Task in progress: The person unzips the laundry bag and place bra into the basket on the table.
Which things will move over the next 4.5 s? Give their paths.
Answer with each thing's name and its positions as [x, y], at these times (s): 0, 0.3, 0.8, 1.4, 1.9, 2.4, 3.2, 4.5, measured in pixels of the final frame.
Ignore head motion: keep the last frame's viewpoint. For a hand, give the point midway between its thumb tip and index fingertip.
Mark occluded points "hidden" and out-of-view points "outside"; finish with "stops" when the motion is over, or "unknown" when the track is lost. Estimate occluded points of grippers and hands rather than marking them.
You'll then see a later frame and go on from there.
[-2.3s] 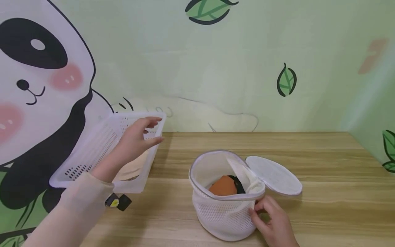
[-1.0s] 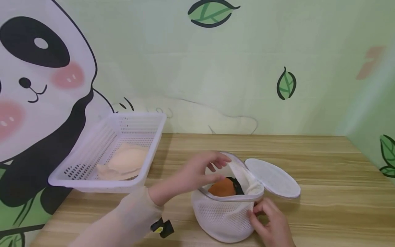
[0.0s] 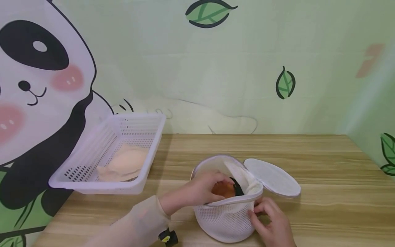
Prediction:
orange bra with black straps: [226, 189] [226, 189] [226, 192] [224, 193] [225, 196] [225, 195] [226, 191] [227, 180]
left hand: [224, 186] [225, 187] [223, 188] [222, 190] [223, 193] [222, 194] [219, 186] [217, 178]
right hand: [245, 206] [245, 207] [245, 207] [246, 207] [245, 207] [246, 208] [249, 207] [254, 202]

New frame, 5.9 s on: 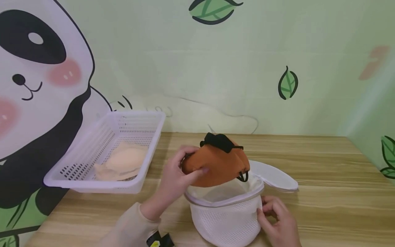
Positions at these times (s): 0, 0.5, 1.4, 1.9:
orange bra with black straps: [216, 162] [204, 146] [157, 126] [139, 126]
left hand: [202, 158] [190, 143] [149, 123] [132, 123]

